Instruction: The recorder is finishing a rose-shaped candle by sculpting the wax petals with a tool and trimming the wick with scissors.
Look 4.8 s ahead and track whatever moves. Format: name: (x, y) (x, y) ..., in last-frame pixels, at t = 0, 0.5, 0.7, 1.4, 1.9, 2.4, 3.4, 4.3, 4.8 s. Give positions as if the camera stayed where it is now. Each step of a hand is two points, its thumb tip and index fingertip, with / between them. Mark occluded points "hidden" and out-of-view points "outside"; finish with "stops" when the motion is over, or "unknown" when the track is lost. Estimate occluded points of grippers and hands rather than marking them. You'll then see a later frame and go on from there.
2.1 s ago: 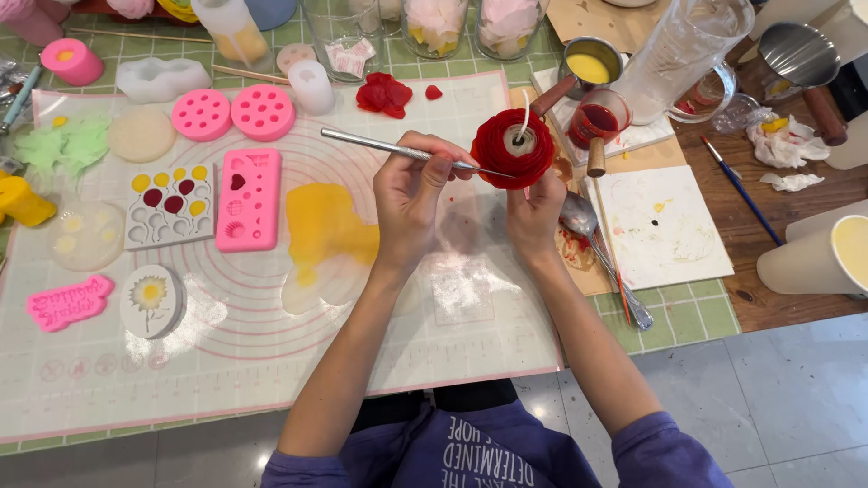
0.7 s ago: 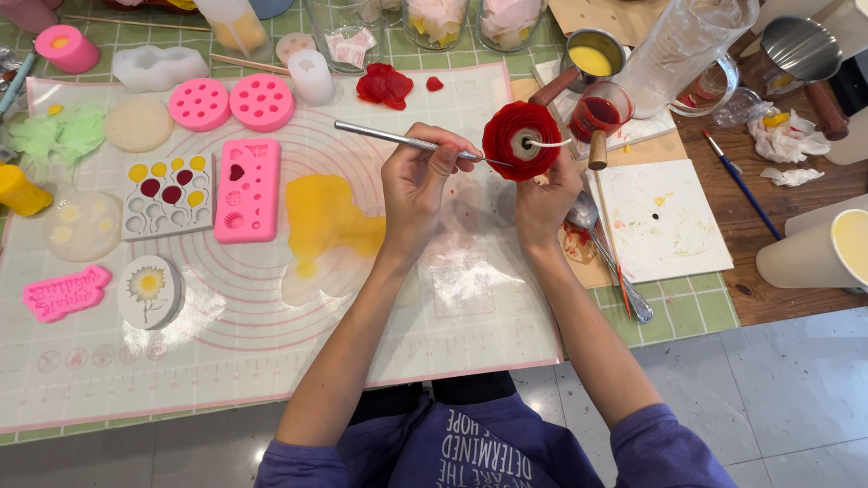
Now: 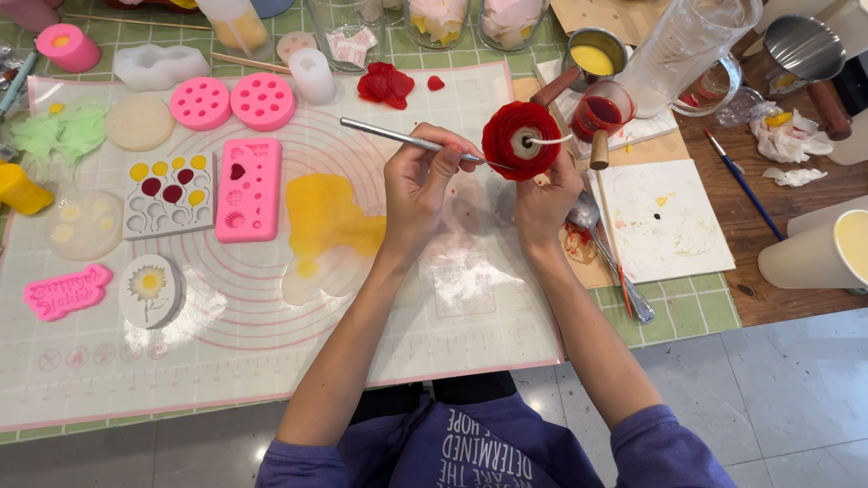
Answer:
left hand: (457, 146)/(466, 151) (446, 150)/(451, 149) (460, 150)/(467, 150) (465, 153)/(470, 153) (463, 153)/(471, 154) (465, 153)/(472, 155) (469, 156)/(471, 159) (473, 159)/(475, 159) (450, 153)/(455, 150)

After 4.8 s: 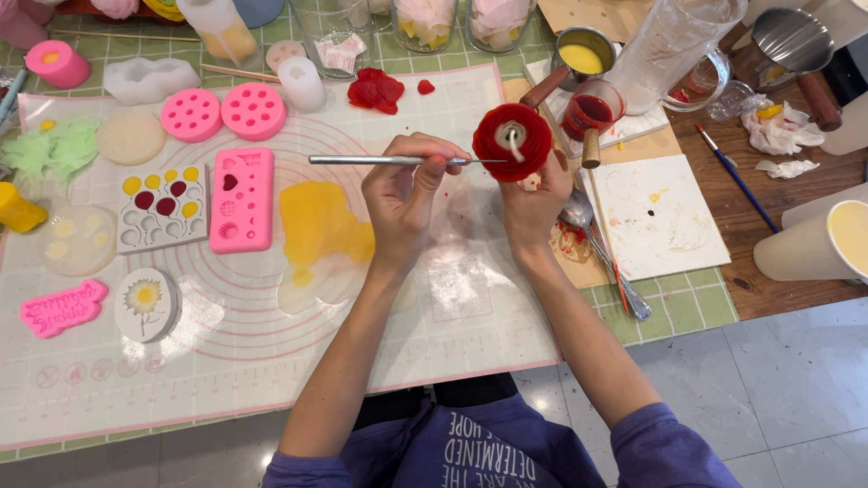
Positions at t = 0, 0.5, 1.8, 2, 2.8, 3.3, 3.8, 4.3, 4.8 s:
red rose-shaped candle: (511, 142) (503, 123) (511, 144) (511, 145) (503, 145) stops
metal sculpting tool: (406, 160) (385, 143) (388, 148) (394, 152) (391, 153) (397, 154) stops
left hand: (441, 159)/(447, 155) (405, 136)/(417, 139) (424, 150)/(433, 151) (432, 154)/(438, 156) (431, 156)/(436, 155) (443, 156)/(446, 161) stops
right hand: (492, 159)/(512, 133) (511, 145)/(489, 145) (502, 164)/(502, 155) stops

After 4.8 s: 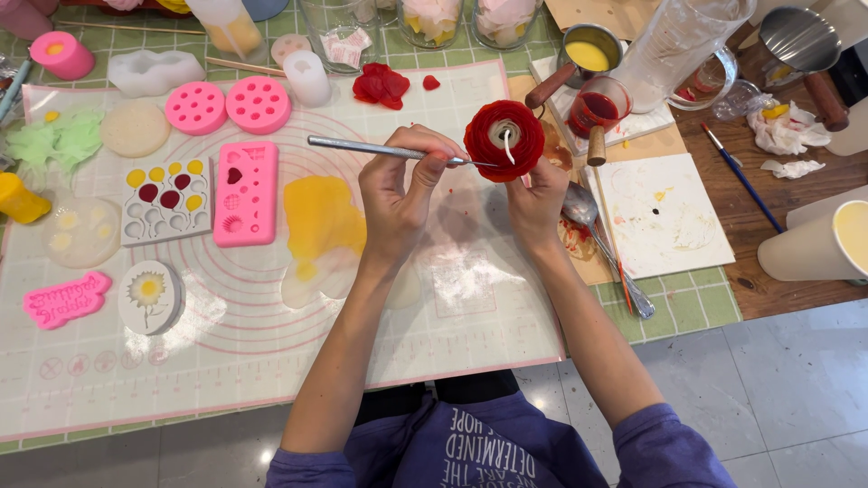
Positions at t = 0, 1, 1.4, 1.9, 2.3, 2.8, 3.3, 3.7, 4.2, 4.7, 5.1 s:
metal sculpting tool: (400, 152) (401, 155) (401, 155) (403, 156) (404, 157) (408, 159) (402, 159) (408, 159) stops

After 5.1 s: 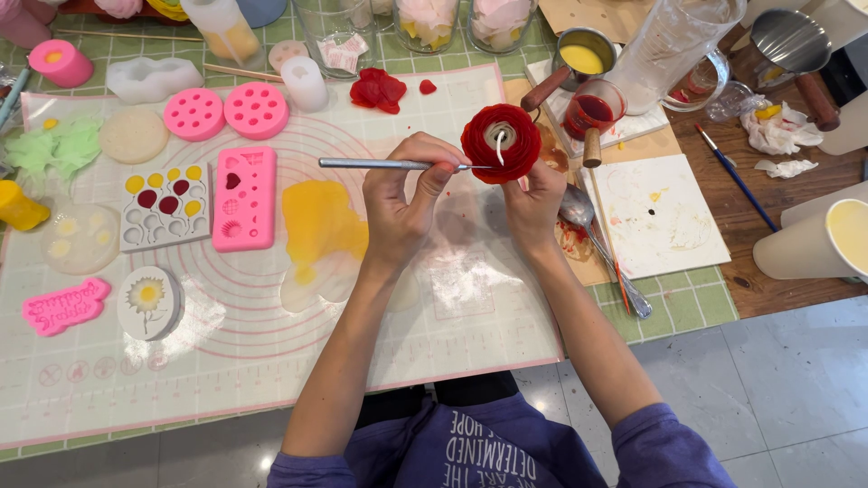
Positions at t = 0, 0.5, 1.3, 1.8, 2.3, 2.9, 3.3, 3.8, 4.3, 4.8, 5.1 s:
metal sculpting tool: (406, 165) (406, 167) (410, 172) (410, 174) (413, 174) (417, 177) (404, 175) (418, 177) (422, 179) stops
left hand: (454, 163)/(457, 163) (456, 165)/(459, 164) (460, 169)/(460, 166) (461, 170)/(459, 168) (463, 170)/(462, 168) (466, 171)/(464, 169) (452, 169)/(450, 169) (467, 174)/(465, 172) (471, 177)/(468, 178) stops
right hand: (498, 164)/(498, 156) (496, 163)/(494, 152) (498, 164)/(499, 156) (494, 165)/(495, 152) (493, 164)/(496, 150) (492, 163)/(498, 148) (505, 157)/(515, 140) (506, 155)/(523, 134) stops

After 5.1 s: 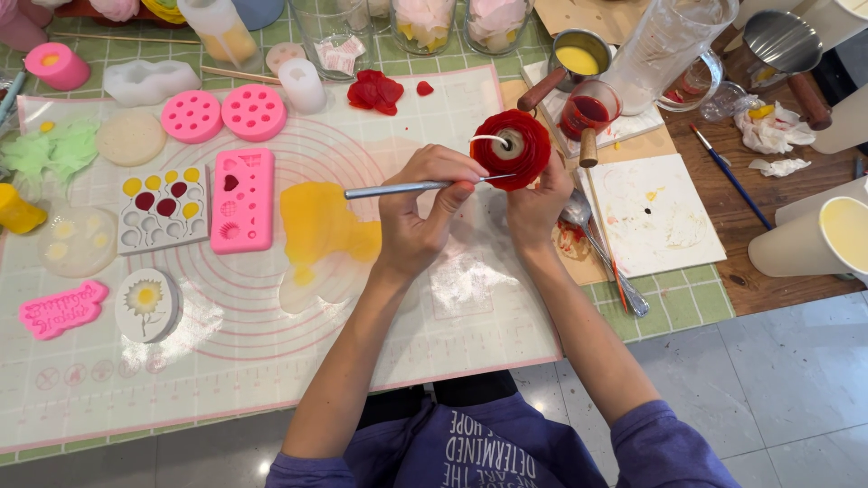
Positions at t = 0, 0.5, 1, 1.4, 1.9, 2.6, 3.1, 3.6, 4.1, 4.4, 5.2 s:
red rose-shaped candle: (511, 149) (513, 150) (515, 149) (515, 150) (516, 151) (516, 151) (511, 147) (503, 121) (504, 82) (488, 98) (480, 114)
metal sculpting tool: (427, 186) (429, 185) (428, 183) (429, 183) (439, 188) (439, 186) (437, 186) (331, 128) (338, 106) (374, 136) (378, 168)
left hand: (475, 182)/(473, 180) (475, 181)/(473, 179) (473, 180)/(471, 178) (474, 179)/(473, 176) (482, 187)/(479, 187) (482, 182)/(478, 182) (480, 179)/(476, 178) (352, 116)/(365, 115) (364, 104)/(369, 94) (411, 130)/(417, 123) (421, 160)/(419, 155)
right hand: (500, 162)/(521, 135) (497, 161)/(525, 129) (499, 159)/(527, 127) (500, 158)/(526, 128) (500, 159)/(526, 129) (501, 160)/(520, 137) (496, 160)/(510, 139) (490, 154)/(486, 136) (493, 112)/(492, 98) (477, 116)/(483, 93) (470, 127)/(477, 110)

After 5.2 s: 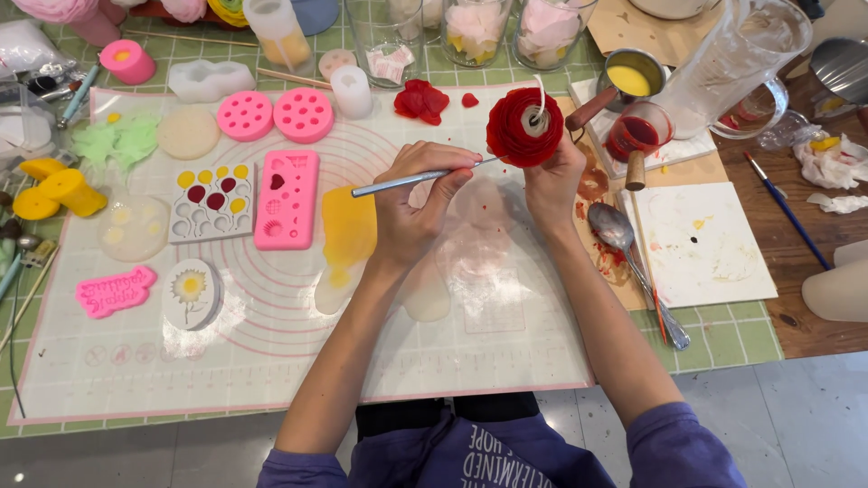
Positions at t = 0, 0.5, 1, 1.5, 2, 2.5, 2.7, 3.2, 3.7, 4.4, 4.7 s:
red rose-shaped candle: (525, 127) (530, 126) (525, 125) (520, 131) (516, 132) (513, 135) (512, 136) stops
metal sculpting tool: (427, 175) (437, 180) (418, 168) (418, 168) (421, 172) (422, 177) (427, 178) (431, 178) (432, 182) (443, 188) (446, 188)
left hand: (471, 169)/(469, 165) (478, 175)/(476, 169) (460, 157)/(457, 151) (461, 160)/(460, 155) (464, 166)/(461, 164) (464, 170)/(460, 169) (469, 173)/(464, 173) (470, 175)/(467, 175) (473, 177)/(469, 176) (483, 186)/(481, 182) (485, 186)/(483, 182)
right hand: (514, 140)/(522, 123) (511, 144)/(516, 128) (507, 148)/(505, 139) (504, 152)/(500, 140) (501, 154)/(498, 146) (500, 155)/(498, 143) (500, 156)/(502, 143) (507, 152)/(511, 137) stops

